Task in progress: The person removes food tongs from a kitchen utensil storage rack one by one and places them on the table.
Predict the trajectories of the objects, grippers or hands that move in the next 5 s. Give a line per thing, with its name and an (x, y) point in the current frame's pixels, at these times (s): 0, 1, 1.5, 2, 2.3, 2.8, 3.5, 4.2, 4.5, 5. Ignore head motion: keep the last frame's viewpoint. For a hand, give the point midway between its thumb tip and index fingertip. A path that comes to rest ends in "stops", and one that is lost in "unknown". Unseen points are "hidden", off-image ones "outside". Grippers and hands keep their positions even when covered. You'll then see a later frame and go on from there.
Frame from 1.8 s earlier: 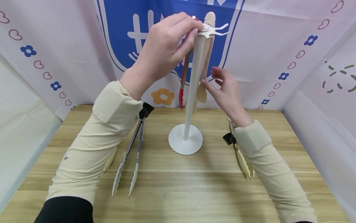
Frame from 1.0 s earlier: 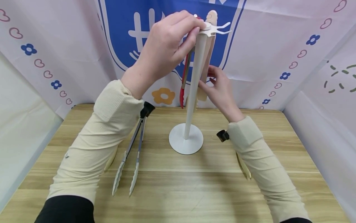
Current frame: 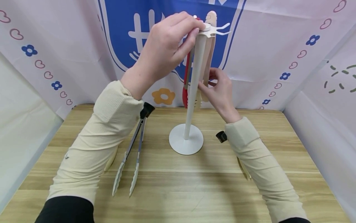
beige plastic tongs: (207, 59) (214, 58) (225, 64) (237, 73) (244, 77) (251, 84) (263, 93) (275, 102) (279, 109) (284, 121)
right hand: (196, 76) (204, 74) (214, 78) (225, 85) (232, 89) (241, 95) (254, 101) (268, 109) (272, 115) (276, 125)

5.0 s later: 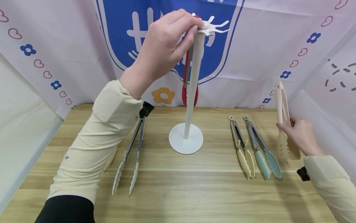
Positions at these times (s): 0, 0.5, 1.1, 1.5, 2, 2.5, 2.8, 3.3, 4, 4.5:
beige plastic tongs: (284, 120) (284, 130) (280, 138) (279, 142) (277, 144) (277, 145) (276, 145) (275, 146) (271, 144) (271, 144)
right hand: (276, 124) (276, 133) (272, 141) (270, 146) (268, 149) (267, 149) (268, 143) (259, 123) (249, 103) (245, 95)

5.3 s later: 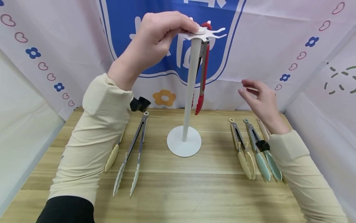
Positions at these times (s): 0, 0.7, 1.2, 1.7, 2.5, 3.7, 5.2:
red and steel tongs: (204, 70) (204, 70) (204, 70) (204, 70) (203, 70) (207, 69) (239, 74)
right hand: (235, 86) (223, 80) (209, 79) (200, 80) (195, 80) (199, 77) (230, 78)

